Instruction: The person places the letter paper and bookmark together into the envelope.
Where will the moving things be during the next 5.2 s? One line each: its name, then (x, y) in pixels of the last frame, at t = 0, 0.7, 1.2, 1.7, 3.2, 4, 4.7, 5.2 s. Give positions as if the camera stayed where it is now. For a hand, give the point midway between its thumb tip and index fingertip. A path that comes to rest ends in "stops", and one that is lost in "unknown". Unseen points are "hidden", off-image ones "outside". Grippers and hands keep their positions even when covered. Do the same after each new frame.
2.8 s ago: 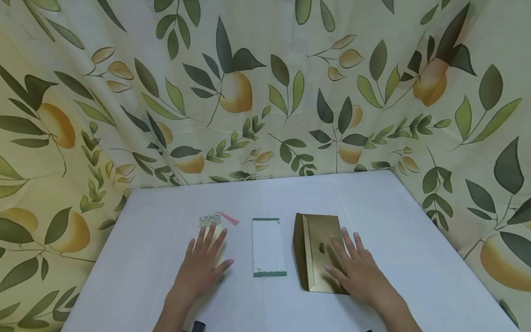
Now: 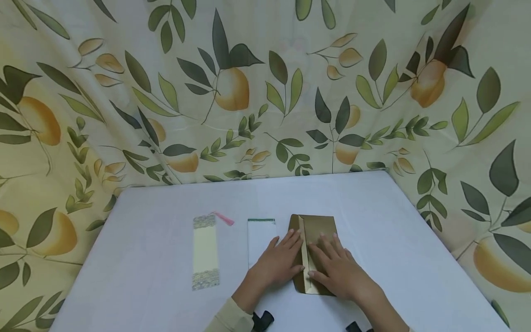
gold envelope: (315, 255) (315, 255) (311, 249) (310, 243) stops
right hand: (318, 257) (312, 255) (306, 251) (304, 245) stops

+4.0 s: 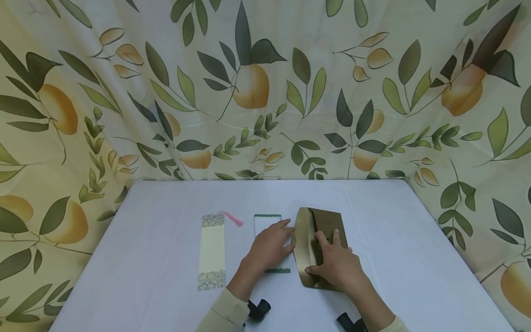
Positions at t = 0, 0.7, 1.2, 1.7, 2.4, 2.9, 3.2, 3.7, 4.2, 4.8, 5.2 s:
white letter paper with green borders: (270, 243) (270, 243) (271, 245) (273, 244) (272, 239) (274, 231) (282, 233) (292, 234) (294, 235) (300, 239) (302, 239)
left hand: (303, 236) (278, 230) (273, 230) (278, 246) (280, 238) (281, 230) (287, 230) (297, 232) (298, 232) (301, 237) (304, 238)

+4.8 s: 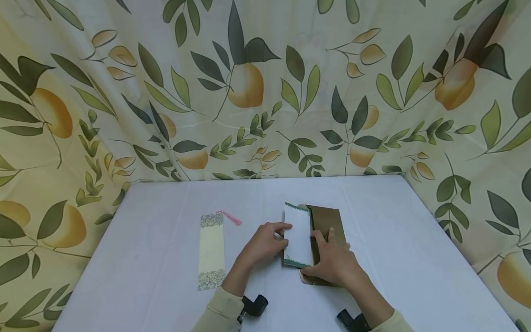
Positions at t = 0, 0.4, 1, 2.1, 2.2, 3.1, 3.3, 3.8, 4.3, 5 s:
gold envelope: (324, 245) (325, 246) (321, 246) (315, 246) stops
white letter paper with green borders: (298, 236) (300, 236) (305, 236) (310, 240) (310, 240) (309, 244) stops
left hand: (299, 234) (302, 236) (311, 239) (318, 240) (317, 239) (287, 221) (277, 220) (247, 217) (229, 226) (223, 236)

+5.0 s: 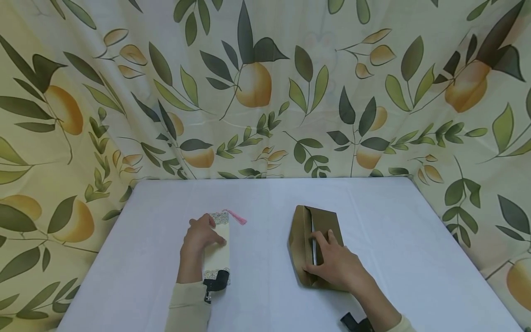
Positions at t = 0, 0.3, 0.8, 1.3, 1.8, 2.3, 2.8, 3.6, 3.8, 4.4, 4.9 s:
cream bookmark with pink tassel: (217, 249) (218, 249) (217, 247) (210, 240) (214, 232) (222, 231) (230, 225) (248, 229) (254, 233) (274, 243) (290, 249)
left hand: (229, 235) (230, 238) (224, 236) (215, 225) (222, 218) (229, 217) (237, 211) (255, 215) (260, 218) (281, 227) (296, 233)

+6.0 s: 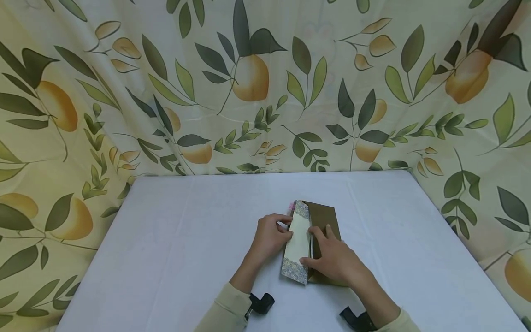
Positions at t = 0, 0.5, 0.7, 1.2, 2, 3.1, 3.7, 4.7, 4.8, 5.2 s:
cream bookmark with pink tassel: (297, 243) (298, 250) (300, 255) (296, 246) (301, 240) (306, 240) (308, 239) hidden hidden hidden
left hand: (301, 227) (304, 231) (309, 241) (302, 235) (304, 228) (316, 235) (306, 228) (296, 229) (296, 229) (304, 229)

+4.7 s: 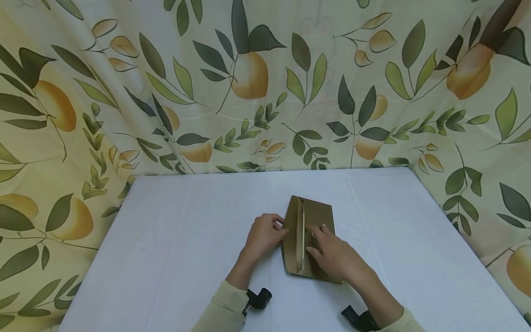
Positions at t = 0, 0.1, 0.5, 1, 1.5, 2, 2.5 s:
left hand: (296, 227) (296, 227) (305, 227) (315, 232) (313, 240) stops
right hand: (316, 238) (317, 240) (320, 243) (323, 242) (326, 242) (325, 244) (324, 246)

